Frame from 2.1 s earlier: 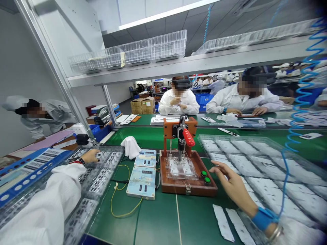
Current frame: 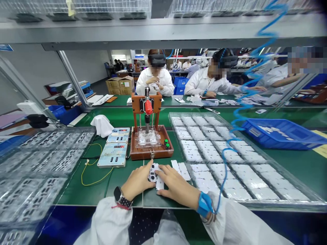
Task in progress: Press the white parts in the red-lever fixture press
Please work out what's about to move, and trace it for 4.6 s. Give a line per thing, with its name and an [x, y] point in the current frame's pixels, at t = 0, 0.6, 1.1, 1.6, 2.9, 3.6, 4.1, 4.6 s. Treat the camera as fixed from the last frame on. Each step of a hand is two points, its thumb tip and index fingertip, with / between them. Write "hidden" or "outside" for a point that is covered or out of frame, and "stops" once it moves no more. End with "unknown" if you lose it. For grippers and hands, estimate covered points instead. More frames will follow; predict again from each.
red press lever: [149, 108] [149, 108] [148, 89] [145, 78] stops
white plastic plate: [142, 138] [142, 138] [142, 138] [142, 138] [144, 138] [179, 128] [184, 123] hidden
white plastic plate: [153, 173] [142, 170] [135, 170] [138, 171] [140, 171] stops
left hand: [152, 184]/[154, 163] [147, 183]/[145, 162] [141, 180]/[139, 161] [144, 179]/[143, 166] [140, 176]/[145, 167] [141, 175]/[145, 168] [141, 181]/[146, 168] [142, 180]/[146, 169]
right hand: [158, 194]/[154, 174] [151, 128]/[150, 111] [145, 81]/[142, 78] unknown

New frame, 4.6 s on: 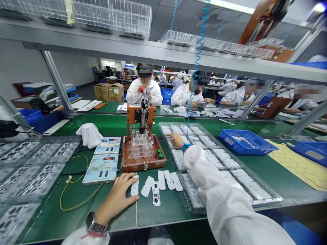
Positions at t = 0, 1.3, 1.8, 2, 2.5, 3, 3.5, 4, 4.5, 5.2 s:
red press lever: [142, 89] [142, 89] [142, 89] [142, 89] [142, 89] [143, 86] [142, 115] [147, 119] stops
white plastic plate: [135, 186] [137, 149] stops
white plastic plate: [148, 186] [147, 188] [150, 150] [147, 148] stops
white plastic plate: [156, 193] [156, 193] [156, 193] [156, 193] [156, 193] [156, 193] [156, 193] [156, 193] [154, 184] [155, 180]
left hand: [135, 195]/[139, 182] [139, 154]/[138, 146] [137, 152]/[139, 144] [138, 152]/[140, 142] [137, 152]/[139, 144] [117, 154]/[119, 148] [113, 175]/[117, 149] [108, 167]/[109, 148] [105, 175]/[109, 149] [154, 194]/[160, 180]
right hand: [167, 139]/[167, 136] [145, 198]/[145, 182] [150, 157]/[146, 147] [146, 154]/[143, 146] [147, 147]/[144, 144] [140, 74]/[140, 81] [150, 124]/[137, 125] [153, 184]/[144, 183] [154, 188]/[147, 182] [165, 190]/[160, 177]

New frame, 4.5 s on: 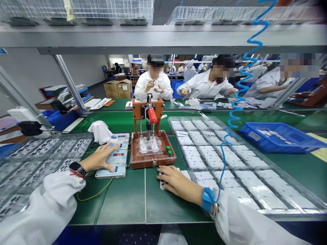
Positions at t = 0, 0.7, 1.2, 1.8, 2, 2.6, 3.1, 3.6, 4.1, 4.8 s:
white plastic plate: [163, 181] [165, 177] [159, 172] [160, 191] [156, 184] [158, 180] [163, 182] [170, 189] [169, 185] [169, 185]
white plastic plate: hidden [171, 178] [172, 177] [172, 177] [172, 177] [172, 179] [169, 185] [175, 182] stops
left hand: [115, 170]/[118, 145] [163, 191]/[170, 178] [159, 181]/[166, 173] [150, 181]/[155, 178] [147, 176]/[148, 172] [162, 184]/[162, 180] [165, 183]/[171, 180] [182, 201]/[184, 177] [180, 200]/[184, 178] [178, 198]/[179, 182]
right hand: [163, 186]/[156, 179] [175, 188]/[169, 174] [179, 171]/[173, 167] [178, 173]/[173, 170] [178, 175]/[172, 171] [176, 186]/[174, 184] [177, 183]/[172, 178] [179, 171]/[173, 169] stops

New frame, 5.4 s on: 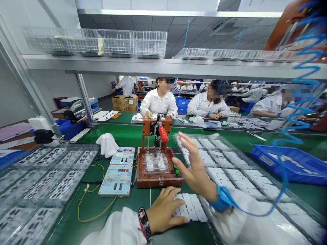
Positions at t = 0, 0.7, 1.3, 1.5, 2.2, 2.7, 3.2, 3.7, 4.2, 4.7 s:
red press lever: [163, 133] [158, 104] stops
white plastic plate: [150, 163] [150, 163] [150, 163] [150, 163] [152, 164] [205, 157] [205, 151] hidden hidden hidden
white plastic plate: [176, 208] [176, 208] [176, 208] [176, 208] [176, 208] [176, 208] [176, 208] [172, 210] [151, 163] [150, 163]
white plastic plate: [183, 208] [183, 208] [183, 208] [183, 208] [183, 208] [183, 208] [183, 208] [183, 208] [178, 200] [162, 164]
left hand: [190, 227]/[187, 206] [175, 206]/[181, 198] [173, 205]/[181, 201] [173, 205]/[180, 201] [171, 204]/[180, 203] [173, 203]/[180, 205] [176, 210]/[182, 201] [174, 226]/[175, 198] [151, 168]/[152, 160] [151, 167]/[153, 155]
right hand: [175, 159]/[178, 141] [156, 92]/[158, 94] [159, 169]/[156, 167] [159, 168]/[156, 164] [150, 168]/[148, 160] [202, 155]/[208, 154] [201, 151]/[202, 151] [199, 180]/[191, 174] [181, 216]/[173, 194] [161, 170]/[157, 158]

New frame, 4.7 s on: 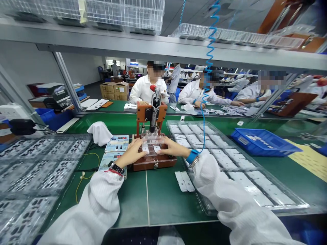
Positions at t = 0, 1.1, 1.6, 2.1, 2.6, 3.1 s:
red press lever: [153, 88] [153, 88] [153, 88] [152, 86] [152, 117] [158, 119]
left hand: [146, 151]/[147, 140] [146, 152]/[149, 144] [155, 151]/[156, 144] [150, 154]/[152, 146] [120, 168]/[122, 146] [122, 169]/[127, 154]
right hand: [156, 153]/[152, 143] [155, 151]/[153, 147] [166, 140]/[161, 138] [148, 71]/[149, 69] [160, 129]/[146, 125] [190, 149]/[186, 143]

